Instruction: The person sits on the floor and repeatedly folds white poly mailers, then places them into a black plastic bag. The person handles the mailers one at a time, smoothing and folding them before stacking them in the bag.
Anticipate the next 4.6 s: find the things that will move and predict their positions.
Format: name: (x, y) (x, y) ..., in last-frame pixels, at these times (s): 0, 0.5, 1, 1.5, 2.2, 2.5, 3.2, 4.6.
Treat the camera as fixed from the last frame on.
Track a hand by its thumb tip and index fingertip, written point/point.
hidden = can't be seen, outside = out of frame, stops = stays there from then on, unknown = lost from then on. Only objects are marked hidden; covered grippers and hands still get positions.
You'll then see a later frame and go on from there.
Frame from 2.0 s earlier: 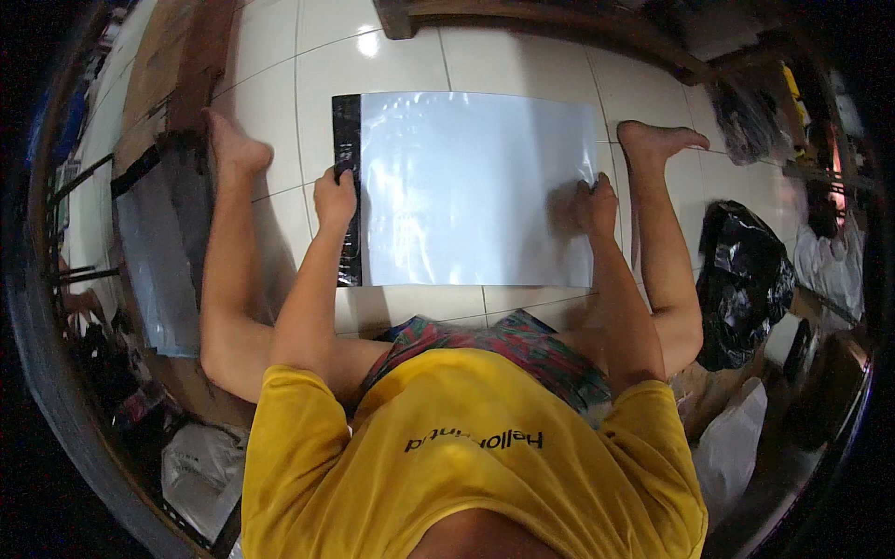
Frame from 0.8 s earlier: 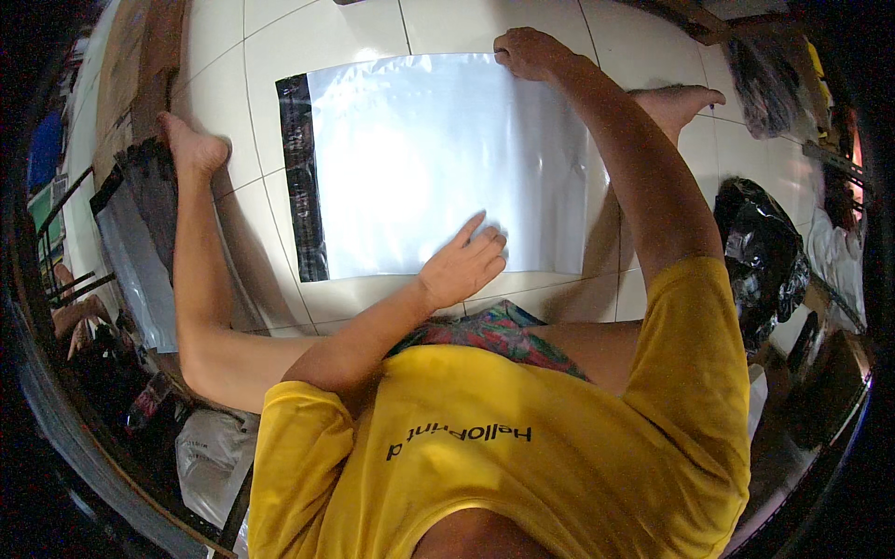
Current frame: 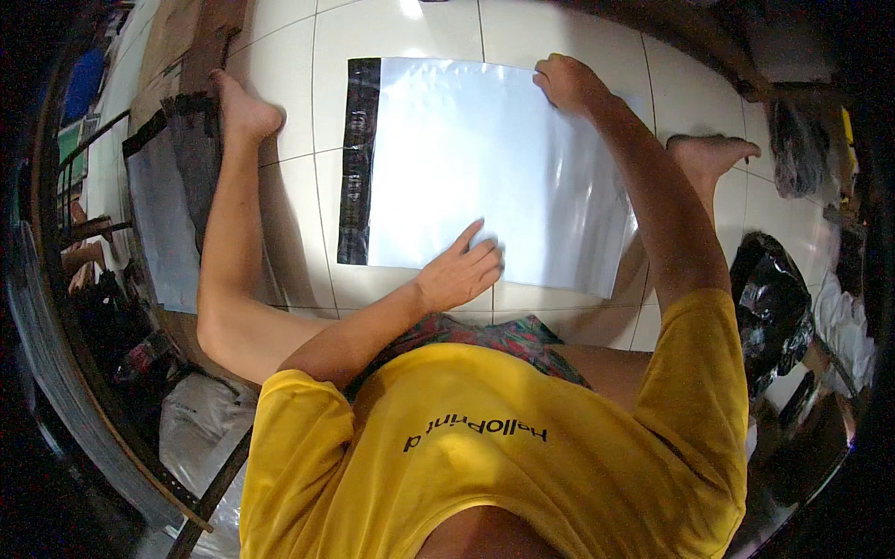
left hand: (484, 278)/(493, 267) (446, 263)/(457, 251) (430, 228)/(415, 193) (366, 141)/(342, 136) (494, 162)/(495, 122) (609, 225)/(628, 186) (638, 142)/(648, 107) (438, 213)/(407, 177)
right hand: (534, 82)/(542, 78) (508, 73)/(517, 69) (594, 131)/(621, 120) (603, 210)/(640, 197) (552, 246)/(591, 214) (548, 248)/(583, 216) (554, 246)/(588, 214) (574, 136)/(608, 99)

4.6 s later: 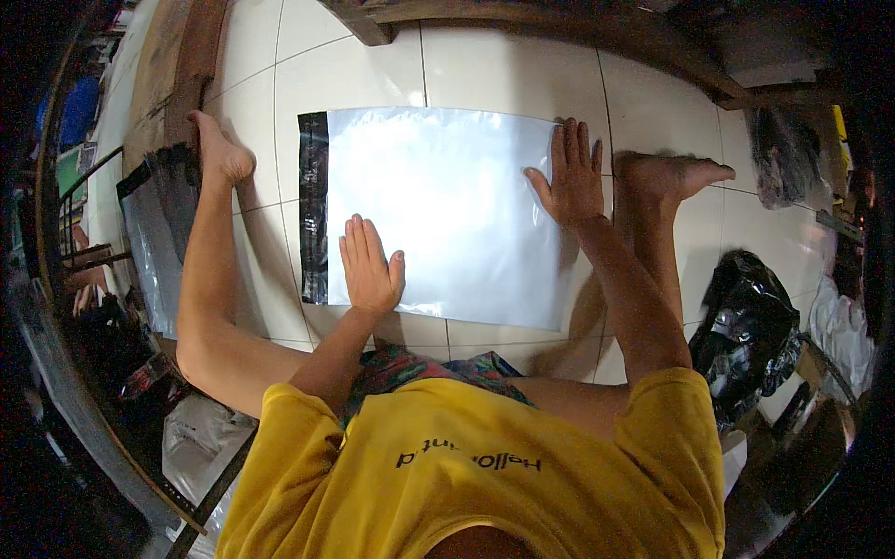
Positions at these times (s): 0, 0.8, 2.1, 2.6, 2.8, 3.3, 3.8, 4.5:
left hand: (395, 256)/(364, 224) (405, 135)/(374, 102) (367, 140)/(355, 122) (390, 178)/(379, 153) (376, 181)/(361, 154) (433, 249)/(433, 222) (428, 312)/(436, 290) (413, 294)/(417, 284)
right hand: (526, 170)/(561, 127) (535, 171)/(562, 126) (539, 166)/(561, 125) (539, 168)/(560, 126) (539, 166)/(560, 124) (544, 162)/(564, 122) (513, 208)/(523, 174) (481, 300)/(478, 289)

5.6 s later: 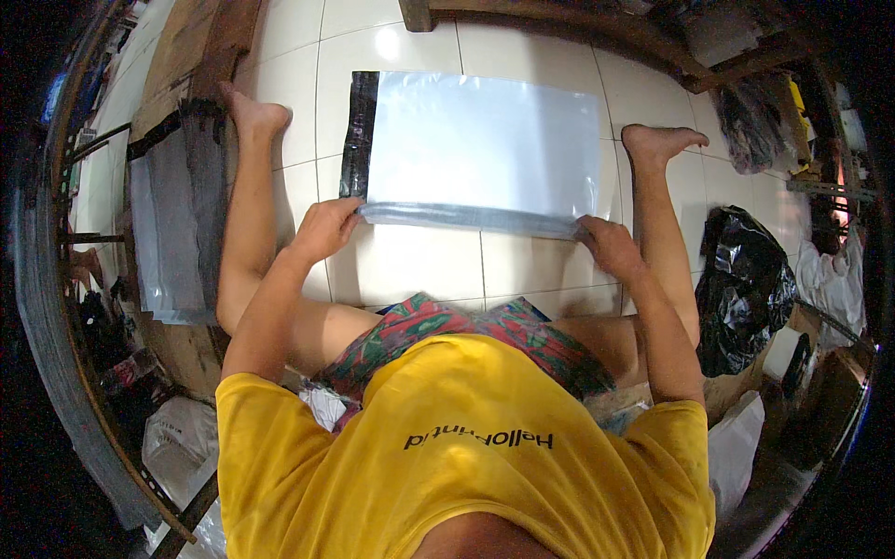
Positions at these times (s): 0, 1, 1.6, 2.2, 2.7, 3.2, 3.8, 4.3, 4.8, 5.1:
stack of white poly mailers with black flaps: (471, 157) (478, 163) (481, 161) (483, 150) (468, 150) (454, 144) (446, 70) (526, 89) (565, 89) (551, 116)
left hand: (353, 220)/(358, 208) (365, 228)/(373, 197) (376, 169)/(352, 140) (384, 191)/(384, 163) (356, 138)/(337, 143) (446, 179)/(451, 188) (505, 156)/(395, 89) (480, 203)/(433, 123) (490, 175)/(465, 137) (504, 194)/(450, 134)
right hand: (579, 236)/(582, 225) (568, 236)/(568, 201) (586, 181)/(608, 166) (585, 203)/(582, 160) (540, 161)/(543, 123) (503, 165)/(479, 128) (469, 192)/(466, 111) (480, 217)/(470, 153) (481, 159)/(481, 113) (503, 131)/(497, 98)

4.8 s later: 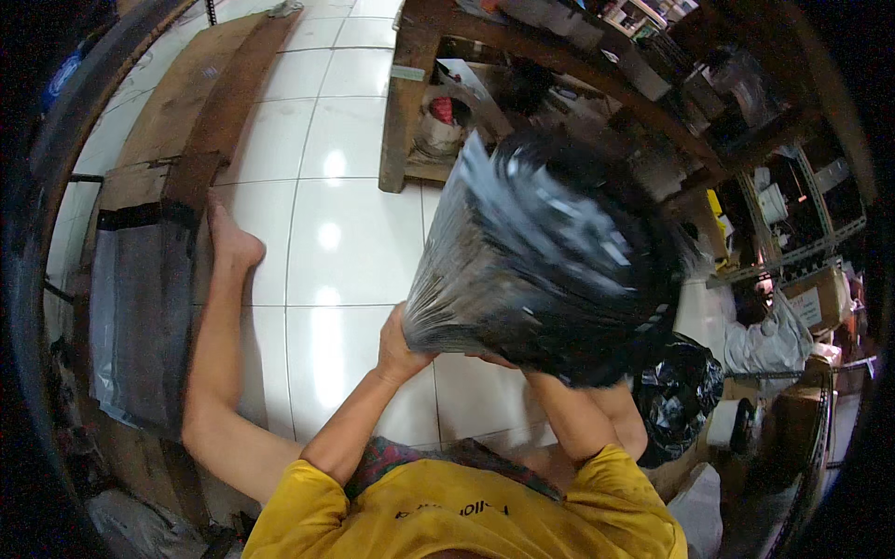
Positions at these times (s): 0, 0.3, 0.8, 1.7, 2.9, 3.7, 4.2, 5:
stack of white poly mailers with black flaps: (517, 273) (505, 297) (516, 288) (512, 302) (496, 307) (546, 266) (535, 254) (548, 300)
left hand: (447, 340)/(426, 307) (457, 355)/(415, 305) (457, 357)/(406, 309) (456, 359)/(421, 311) (456, 356)/(422, 308) (475, 347)/(447, 300) (471, 345)/(438, 299) (458, 353)/(441, 317)
right hand: (456, 344)/(449, 295) (478, 325)/(464, 284) (661, 186)/(569, 71) (470, 205)/(476, 93) (518, 286)/(509, 145) (544, 248)/(503, 139) (550, 164)/(510, 91) (661, 292)/(643, 238)

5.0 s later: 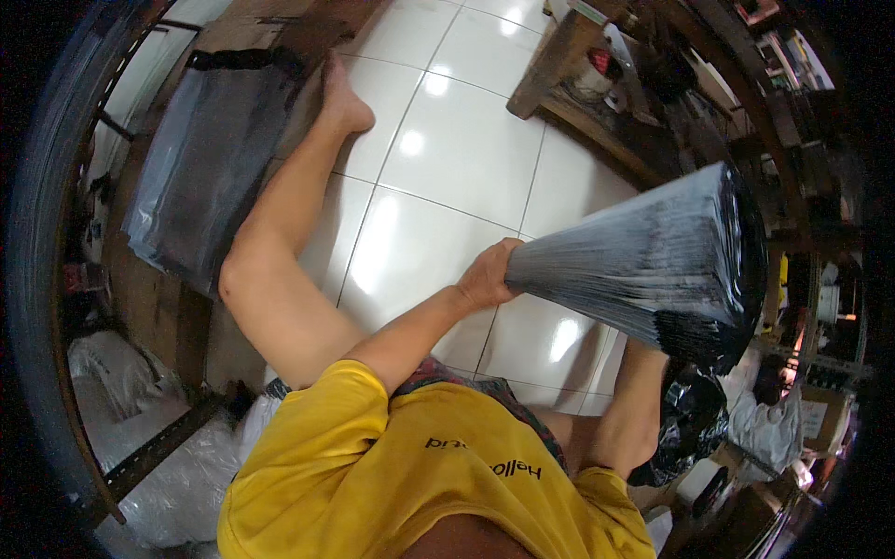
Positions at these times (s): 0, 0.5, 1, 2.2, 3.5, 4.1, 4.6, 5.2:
stack of white poly mailers with black flaps: (629, 268) (517, 237) (528, 259) (490, 246) (520, 252) (517, 253) (511, 260) (514, 250)
left hand: (527, 286)/(525, 245) (494, 297)/(473, 271) (531, 310)/(526, 275) (421, 204)/(414, 196) (452, 228)/(447, 224) (460, 186)/(448, 187) (436, 263)/(422, 265) (436, 289)/(424, 290)
right hand: (734, 303)/(732, 249) (530, 245)/(520, 242) (557, 275)/(553, 275) (545, 284)/(546, 282) (591, 276)/(590, 281) (593, 247)/(594, 255) (586, 294)/(585, 302) (575, 311)/(573, 320)

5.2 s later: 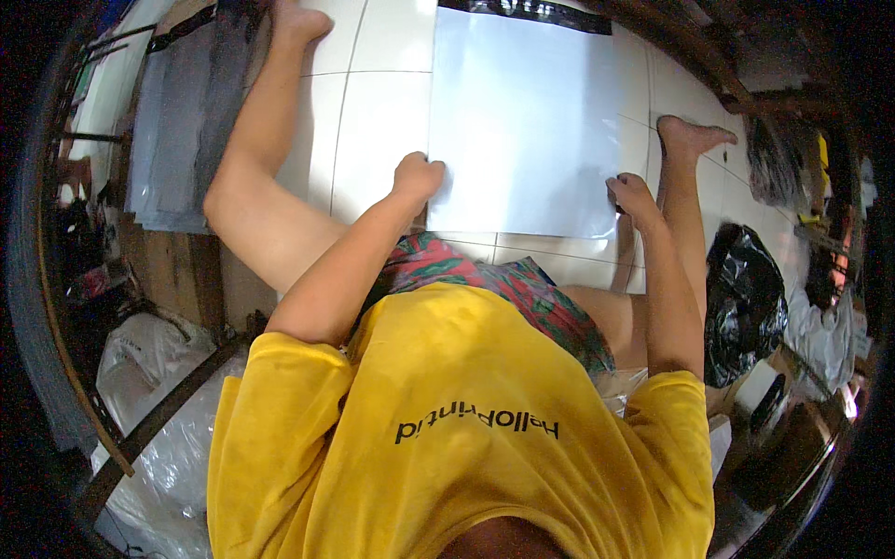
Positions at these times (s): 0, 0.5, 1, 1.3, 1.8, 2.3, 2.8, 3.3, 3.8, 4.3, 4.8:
left hand: (441, 164)/(430, 170) (431, 188)/(424, 192) (430, 187)/(418, 189) (428, 198)/(413, 198) (474, 235)/(482, 245) (466, 238)/(474, 247) (466, 238)/(475, 246) (439, 206)/(420, 198) (434, 187)/(418, 176) (485, 247)/(506, 195) (477, 246)/(486, 216)
right hand: (607, 180)/(608, 192) (600, 193)/(607, 199) (596, 194)/(606, 197) (618, 150)/(627, 155) (495, 6)/outside (487, 10)/(493, 9) (488, 10)/(493, 9) (599, 72)/(610, 74) (596, 160)/(606, 163) (555, 178)/(550, 151) (459, 204)/(471, 162)

